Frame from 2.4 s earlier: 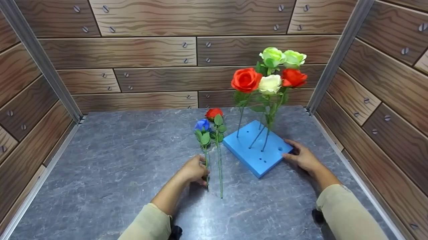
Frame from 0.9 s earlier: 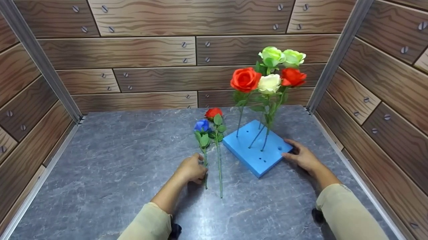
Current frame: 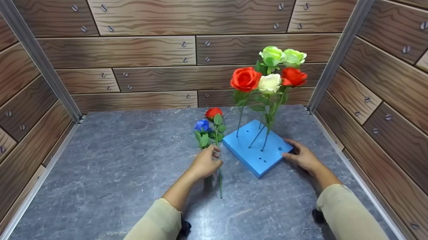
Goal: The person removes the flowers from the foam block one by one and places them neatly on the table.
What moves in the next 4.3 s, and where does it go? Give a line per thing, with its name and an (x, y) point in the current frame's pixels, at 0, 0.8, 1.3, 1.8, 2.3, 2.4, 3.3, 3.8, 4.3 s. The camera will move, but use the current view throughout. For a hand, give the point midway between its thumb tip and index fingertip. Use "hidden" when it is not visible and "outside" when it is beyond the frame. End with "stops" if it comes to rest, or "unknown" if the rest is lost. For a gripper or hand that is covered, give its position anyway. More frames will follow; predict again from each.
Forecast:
white rose: (269, 107) (269, 107) (269, 107) (269, 107) (271, 108) (270, 109) (278, 120) (271, 113) (273, 111)
left hand: (228, 158) (255, 156) (267, 152) (271, 147) (273, 145) (274, 144) (276, 147) stops

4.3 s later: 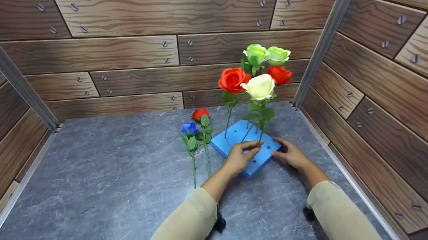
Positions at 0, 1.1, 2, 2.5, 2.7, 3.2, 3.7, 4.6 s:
white rose: (260, 110) (256, 110) (236, 111) (225, 107) (219, 107) (205, 105) (189, 107) (173, 111)
left hand: (266, 148) (261, 154) (246, 152) (239, 150) (235, 150) (224, 150) (212, 150) (196, 154)

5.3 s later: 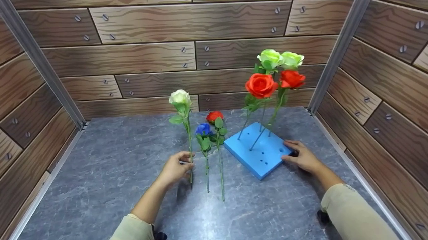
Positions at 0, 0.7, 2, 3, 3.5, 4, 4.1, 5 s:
white rose: (186, 125) (188, 145) stops
left hand: (201, 163) (197, 171) (197, 176) (201, 167) (212, 160) (232, 159) (237, 159) (255, 153)

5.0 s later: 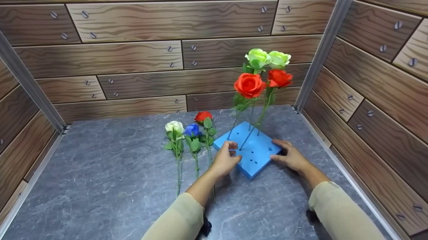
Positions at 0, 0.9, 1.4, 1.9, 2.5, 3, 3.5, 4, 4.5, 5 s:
red rose with drooping petal: (269, 99) (269, 100) (272, 104) (268, 107) (259, 110) (271, 116) (268, 110) (262, 106) (249, 105) (242, 107)
left hand: (245, 153) (252, 149) (253, 147) (254, 146) (253, 144) (257, 144) (259, 145) (255, 146) (246, 147) (241, 150)

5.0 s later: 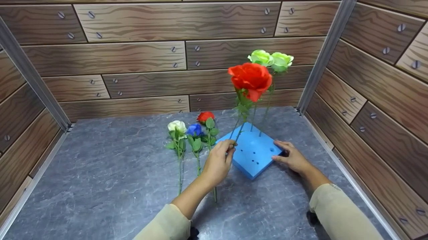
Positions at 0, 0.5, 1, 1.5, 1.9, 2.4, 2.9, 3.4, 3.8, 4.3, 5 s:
red rose with drooping petal: (244, 107) (223, 105) (206, 106) (186, 109) (170, 116) (159, 127) (158, 143) (159, 148) stops
left hand: (242, 150) (230, 154) (214, 158) (198, 161) (184, 165) (173, 168) (169, 174) (168, 178) (169, 180) (170, 179) (170, 176)

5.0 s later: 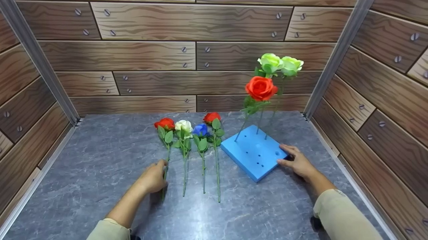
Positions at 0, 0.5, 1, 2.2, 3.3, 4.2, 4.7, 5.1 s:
left hand: (175, 175) (191, 168) (217, 151) (243, 139) stops

